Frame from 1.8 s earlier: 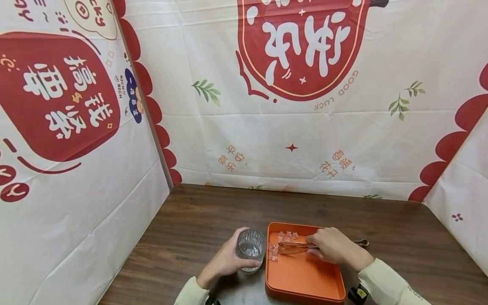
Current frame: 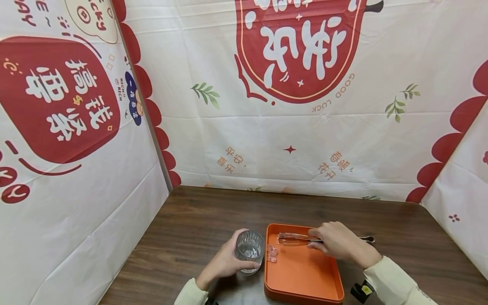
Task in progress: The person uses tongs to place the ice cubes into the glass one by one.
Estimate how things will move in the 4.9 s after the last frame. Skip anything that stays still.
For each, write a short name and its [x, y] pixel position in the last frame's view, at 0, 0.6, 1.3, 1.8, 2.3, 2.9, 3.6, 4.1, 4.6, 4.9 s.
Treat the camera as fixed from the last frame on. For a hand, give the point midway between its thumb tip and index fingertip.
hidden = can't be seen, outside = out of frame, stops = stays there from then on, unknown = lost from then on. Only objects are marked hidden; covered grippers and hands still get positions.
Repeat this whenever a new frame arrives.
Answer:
metal tongs: [316, 239] [316, 231] [312, 224] [306, 223] [298, 222] [293, 224] [290, 226] stops
clear ice cube: [283, 238] [281, 228] [276, 222] [269, 221] [260, 221] [255, 223] [254, 226] [253, 228] [253, 229] hidden
right hand: [321, 245] [319, 237] [315, 231] [307, 229] [301, 227] [296, 229] [294, 232] [293, 234] stops

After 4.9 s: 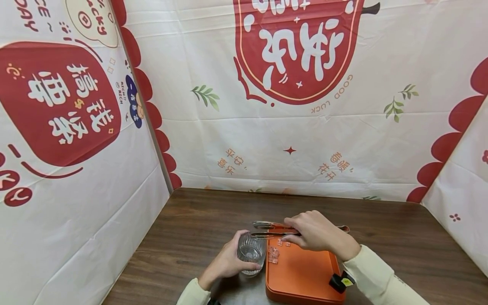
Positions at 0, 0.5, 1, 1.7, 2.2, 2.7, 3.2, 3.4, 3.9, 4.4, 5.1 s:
metal tongs: [293, 230] [304, 231] [310, 235] [308, 243] [308, 246] [308, 248] [309, 248] [312, 244] [315, 238] [318, 235] [320, 234]
clear ice cube: [275, 252] [275, 252] [275, 252] [275, 252] [275, 252] [276, 251] [276, 250] [278, 246] [280, 236] [282, 232] [283, 230]
right hand: [294, 237] [305, 237] [309, 243] [309, 250] [310, 252] [311, 256] [312, 255] [315, 251] [319, 244] [321, 240] [324, 239]

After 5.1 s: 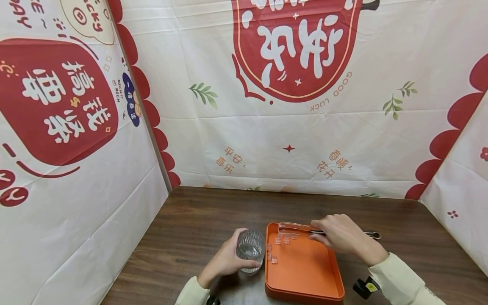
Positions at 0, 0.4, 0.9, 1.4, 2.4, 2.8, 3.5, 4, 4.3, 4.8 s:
metal tongs: [319, 231] [320, 232] [319, 228] [315, 225] [304, 224] [298, 226] [296, 227] [294, 227] stops
clear ice cube: [282, 228] [282, 227] [280, 224] [277, 221] [264, 222] [259, 224] [256, 226] stops
right hand: [323, 236] [323, 237] [322, 233] [319, 231] [306, 229] [301, 231] [300, 232] [298, 233] stops

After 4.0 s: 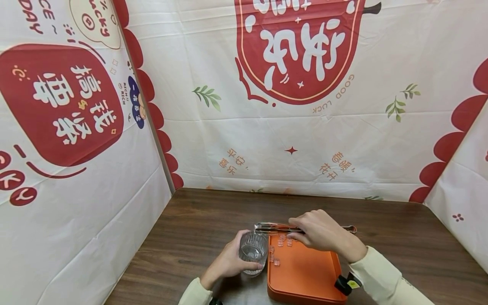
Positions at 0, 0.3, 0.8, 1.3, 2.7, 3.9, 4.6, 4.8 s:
metal tongs: [297, 229] [296, 229] [295, 231] [294, 232] [316, 239] [314, 264] stops
right hand: [301, 235] [300, 236] [298, 237] [298, 238] [314, 245] [314, 270] stops

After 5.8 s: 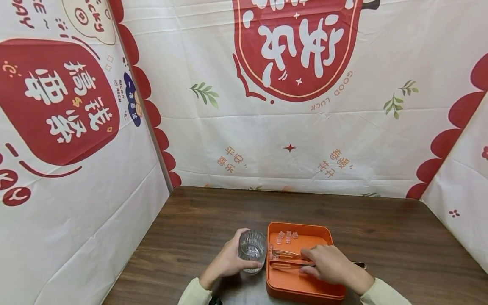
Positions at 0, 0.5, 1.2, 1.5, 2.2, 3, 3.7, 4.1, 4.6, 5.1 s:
metal tongs: [310, 262] [309, 261] [309, 260] [309, 259] [309, 260] [316, 245] [319, 228] [311, 224] [296, 225] [288, 226]
clear ice cube: [275, 259] [275, 259] [275, 258] [275, 256] [275, 255] [280, 238] [280, 219] [275, 217] [257, 220] [251, 223]
right hand: [311, 268] [310, 267] [311, 265] [311, 265] [311, 264] [317, 250] [320, 232] [312, 228] [298, 229] [290, 232]

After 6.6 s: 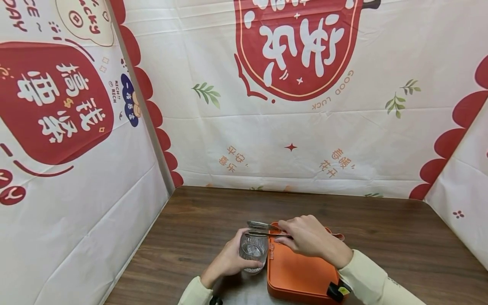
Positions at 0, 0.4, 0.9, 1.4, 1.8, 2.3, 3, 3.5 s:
metal tongs: [287, 232] [290, 231] [300, 230] [311, 231] [310, 235] [307, 240] stops
right hand: [289, 239] [291, 238] [301, 235] [310, 237] [309, 242] [308, 246] stops

